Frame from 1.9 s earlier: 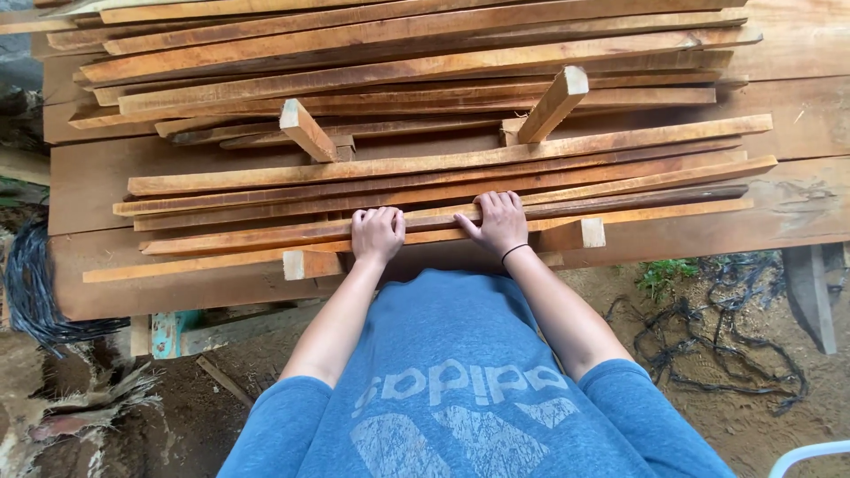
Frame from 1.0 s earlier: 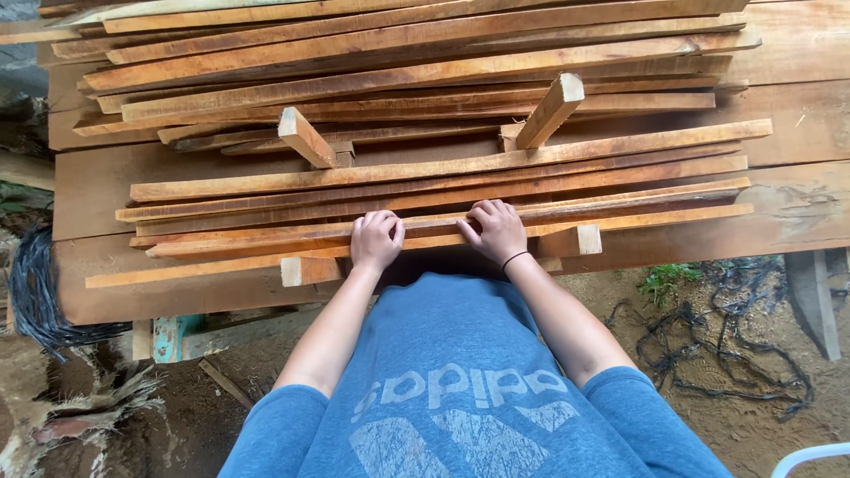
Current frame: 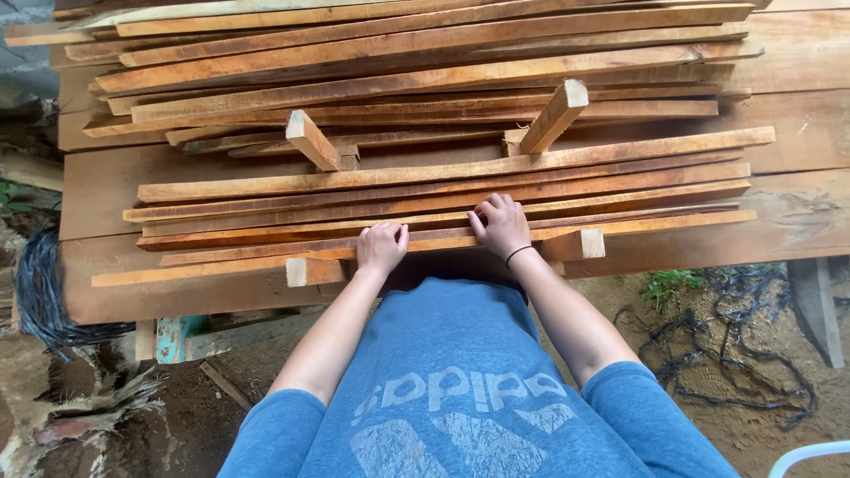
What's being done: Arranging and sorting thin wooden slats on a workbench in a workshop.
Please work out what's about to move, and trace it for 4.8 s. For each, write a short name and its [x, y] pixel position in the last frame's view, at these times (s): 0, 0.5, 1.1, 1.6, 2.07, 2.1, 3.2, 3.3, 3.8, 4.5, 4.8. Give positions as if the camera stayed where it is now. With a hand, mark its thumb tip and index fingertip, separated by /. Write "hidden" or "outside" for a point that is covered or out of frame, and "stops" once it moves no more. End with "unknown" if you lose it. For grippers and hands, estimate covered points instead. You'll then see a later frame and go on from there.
right hand: [471, 213]/[480, 213] [470, 218]/[482, 227] [468, 225]/[478, 224] [465, 224]/[476, 206] [459, 219]/[481, 216] [458, 218]/[481, 215] [469, 220]/[476, 220] [464, 223]/[474, 217] [462, 224]/[469, 210] [460, 232]/[468, 211] [462, 233]/[471, 221]

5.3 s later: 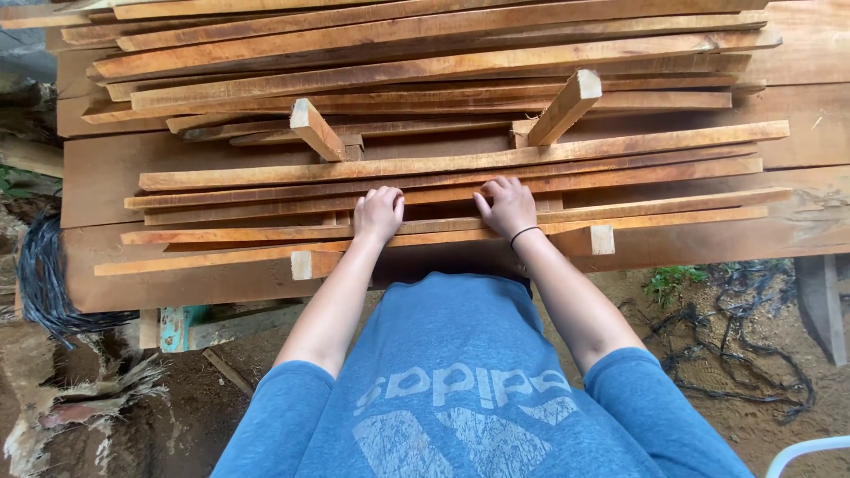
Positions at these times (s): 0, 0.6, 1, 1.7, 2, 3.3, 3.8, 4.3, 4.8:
dark-edged brown slat: [440, 179] [440, 179] [441, 180] [446, 200] [445, 192] [443, 185] [445, 194] stops
reddish-orange wooden slat: [453, 194] [453, 194] [452, 193] [452, 215] [451, 214] hidden hidden hidden hidden
left hand: [402, 201]/[400, 197] [406, 205]/[401, 192] [407, 207]/[396, 185] [414, 212]/[396, 201] [407, 207]/[396, 191] [409, 208]/[399, 215] [415, 210]/[396, 187] stops
right hand: [477, 196]/[484, 189] [472, 192]/[485, 176] [469, 195]/[487, 172] [467, 198]/[490, 189] [475, 204]/[487, 182] [476, 198]/[488, 197] [468, 196]/[488, 183] stops

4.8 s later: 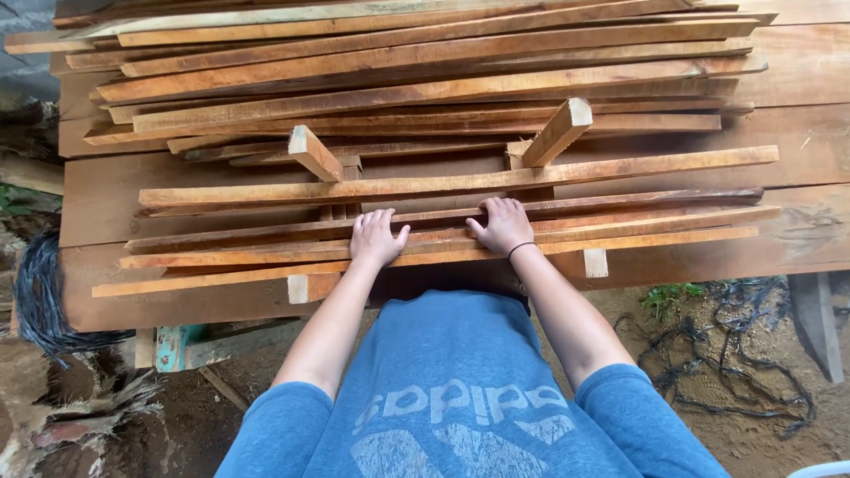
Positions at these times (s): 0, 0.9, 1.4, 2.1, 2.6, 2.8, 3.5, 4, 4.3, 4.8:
thick pale wooden slat: [460, 182] [460, 182] [460, 182] [460, 182] [457, 185] [457, 189] [458, 212] stops
left hand: [405, 228]/[392, 213] [404, 220]/[391, 215] [403, 219]/[391, 216] [410, 225]/[401, 192] [418, 232]/[391, 184] [421, 236]/[395, 186] [406, 220]/[389, 207] [407, 220]/[390, 208] [401, 215]/[391, 211] [400, 218]/[390, 207]
right hand: [471, 222]/[482, 207] [460, 214]/[485, 206] [464, 215]/[478, 208] [464, 213]/[483, 173] [461, 214]/[482, 176] [462, 211]/[481, 178] [465, 211]/[479, 199] stops

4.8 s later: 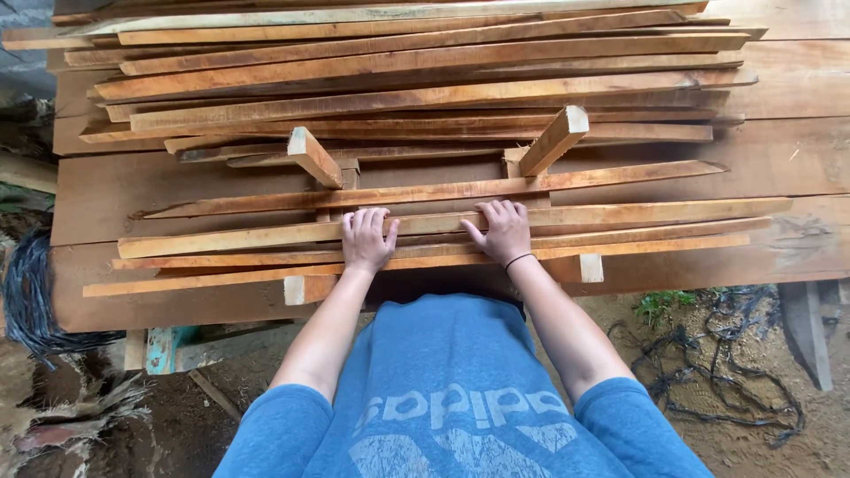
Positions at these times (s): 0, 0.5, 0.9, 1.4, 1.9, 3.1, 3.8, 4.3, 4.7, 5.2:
left hand: [397, 222]/[387, 212] [412, 239]/[392, 230] [403, 243]/[393, 232] [407, 233]/[398, 227] [409, 226]/[399, 232] [425, 246]/[401, 225] [423, 241]/[405, 223] [426, 263]/[405, 227] [425, 243]/[409, 224] [417, 232]/[407, 231]
right hand: [466, 222]/[478, 207] [449, 230]/[472, 225] [455, 236]/[471, 226] [458, 234]/[467, 220] [439, 234]/[460, 225] [449, 240]/[450, 219] [446, 239]/[454, 219] [444, 271]/[452, 222] [450, 273]/[451, 222] [444, 203]/[464, 171]

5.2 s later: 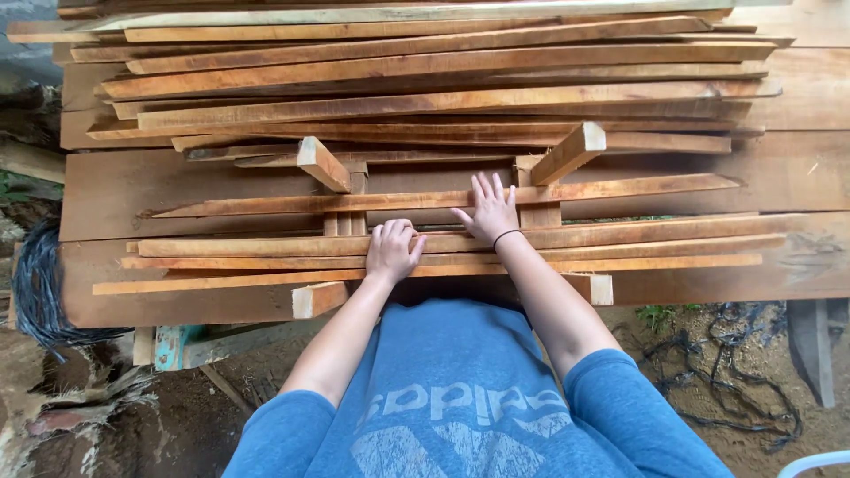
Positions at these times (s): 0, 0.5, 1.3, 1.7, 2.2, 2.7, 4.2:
thick pale wooden slat: [467, 240] [466, 238] [467, 237] [466, 234] [447, 190] [469, 199] [469, 199]
orange slat with pointed ends: [442, 199] [455, 221] [450, 213] [440, 214] [440, 214] [445, 221] [444, 241]
left hand: [424, 239]/[414, 237] [421, 235]/[415, 233] [424, 239]/[416, 225] [428, 245]/[418, 232] [429, 192]/[421, 177] [422, 228]/[413, 223] [417, 236]/[410, 238]
right hand: [452, 211]/[474, 178] [450, 216]/[476, 220] [455, 223]/[459, 208] [457, 243]/[464, 229] [461, 193]/[469, 183] [466, 220]/[477, 215] [464, 247]/[480, 233]

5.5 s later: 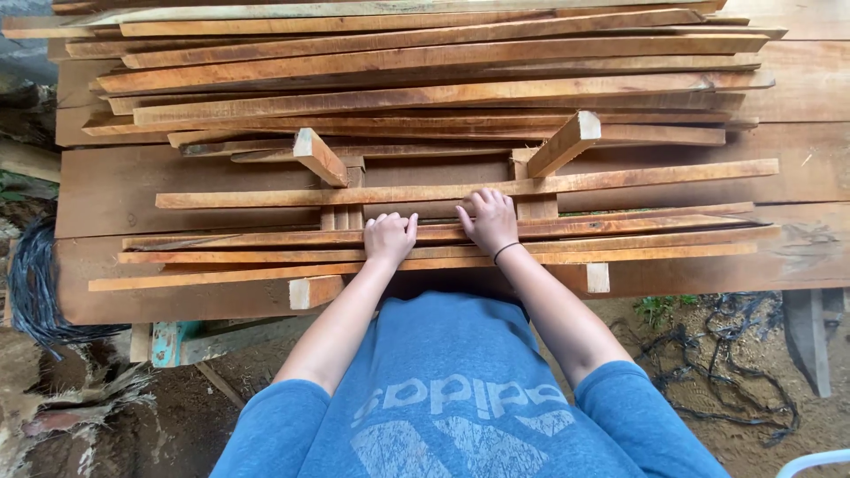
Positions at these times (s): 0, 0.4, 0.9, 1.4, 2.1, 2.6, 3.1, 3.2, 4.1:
long thin light-orange slat: [425, 264] [425, 264] [425, 264] [425, 264] [425, 264] [425, 264] [433, 239] [427, 224] [409, 222]
thick pale wooden slat: [467, 191] [474, 214] [477, 216] [475, 214] [484, 211] [466, 192] [466, 192] hidden hidden
orange slat with pointed ends: [440, 231] [441, 232] [441, 232] [441, 232] [441, 232] [437, 228] [439, 204] [441, 182] [448, 178]
tapered orange-brown slat: [449, 251] [449, 251] [449, 251] [449, 251] [449, 251] [449, 251] [450, 218] [449, 199] [451, 194]
left hand: [415, 216]/[407, 229] [417, 217]/[407, 215] [417, 218]/[404, 216] [414, 221]/[408, 209] [400, 235]/[401, 254] [398, 226]/[407, 244] [375, 214]/[404, 244] [373, 215]/[404, 245] [416, 244]/[402, 214]
right hand: [458, 209]/[467, 200] [445, 204]/[468, 211] [453, 208]/[474, 209] [452, 216]/[466, 202] [442, 233]/[456, 200] [458, 269]/[452, 218] [460, 239]/[457, 199] [448, 217]/[446, 171] [461, 251]/[467, 215]

